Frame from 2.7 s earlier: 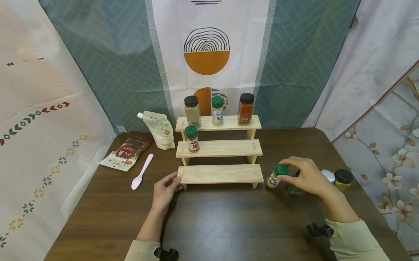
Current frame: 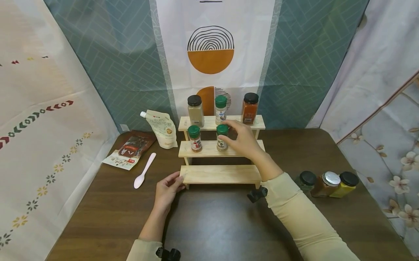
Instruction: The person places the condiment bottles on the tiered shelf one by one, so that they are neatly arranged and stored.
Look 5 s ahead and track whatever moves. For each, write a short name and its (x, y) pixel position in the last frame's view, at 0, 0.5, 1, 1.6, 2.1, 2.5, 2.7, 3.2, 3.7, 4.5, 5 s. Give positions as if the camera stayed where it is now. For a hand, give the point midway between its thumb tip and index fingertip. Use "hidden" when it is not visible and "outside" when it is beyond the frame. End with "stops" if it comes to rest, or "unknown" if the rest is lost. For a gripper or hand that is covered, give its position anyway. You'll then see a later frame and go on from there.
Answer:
black-lidded jar of green herbs: (304, 183) (304, 183) (304, 183) (304, 183) (304, 183) (304, 183) (304, 183) (304, 183) (308, 187) (296, 170) (288, 154)
right hand: (218, 130) (228, 135) (241, 140) (257, 147) (270, 151) (283, 157) (291, 162) (302, 172) (302, 179) (294, 161) (286, 145)

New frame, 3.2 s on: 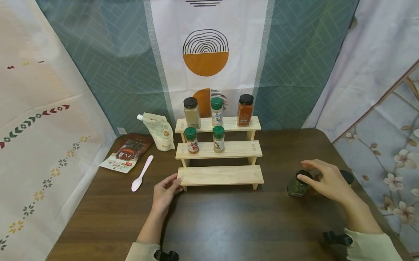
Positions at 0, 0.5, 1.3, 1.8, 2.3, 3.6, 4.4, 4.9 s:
black-lidded jar of green herbs: (299, 184) (299, 184) (289, 168) (281, 153) (269, 143) (247, 138) stops
right hand: (298, 171) (298, 178) (289, 160) (282, 145) (269, 133) (248, 131) (278, 151) (295, 161)

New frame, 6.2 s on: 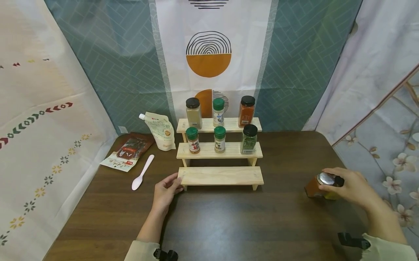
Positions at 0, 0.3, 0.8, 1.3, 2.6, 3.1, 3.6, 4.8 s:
silver-lidded jar of brown spice: (319, 186) (313, 182) (295, 173) (278, 167) (231, 166) (213, 165) (206, 166) (206, 166)
right hand: (321, 180) (313, 177) (295, 169) (278, 163) (226, 162) (207, 161) (199, 161) (233, 162)

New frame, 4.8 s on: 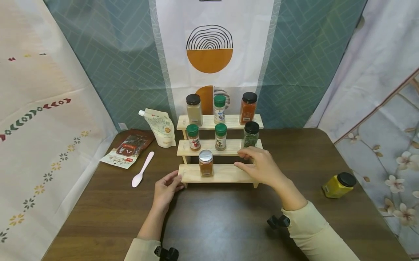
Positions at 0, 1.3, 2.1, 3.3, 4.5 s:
black-lidded jar of yellow powder: (338, 186) (338, 186) (338, 186) (324, 183) (265, 167)
right hand: (234, 160) (295, 165) (327, 169) (323, 172) (264, 158)

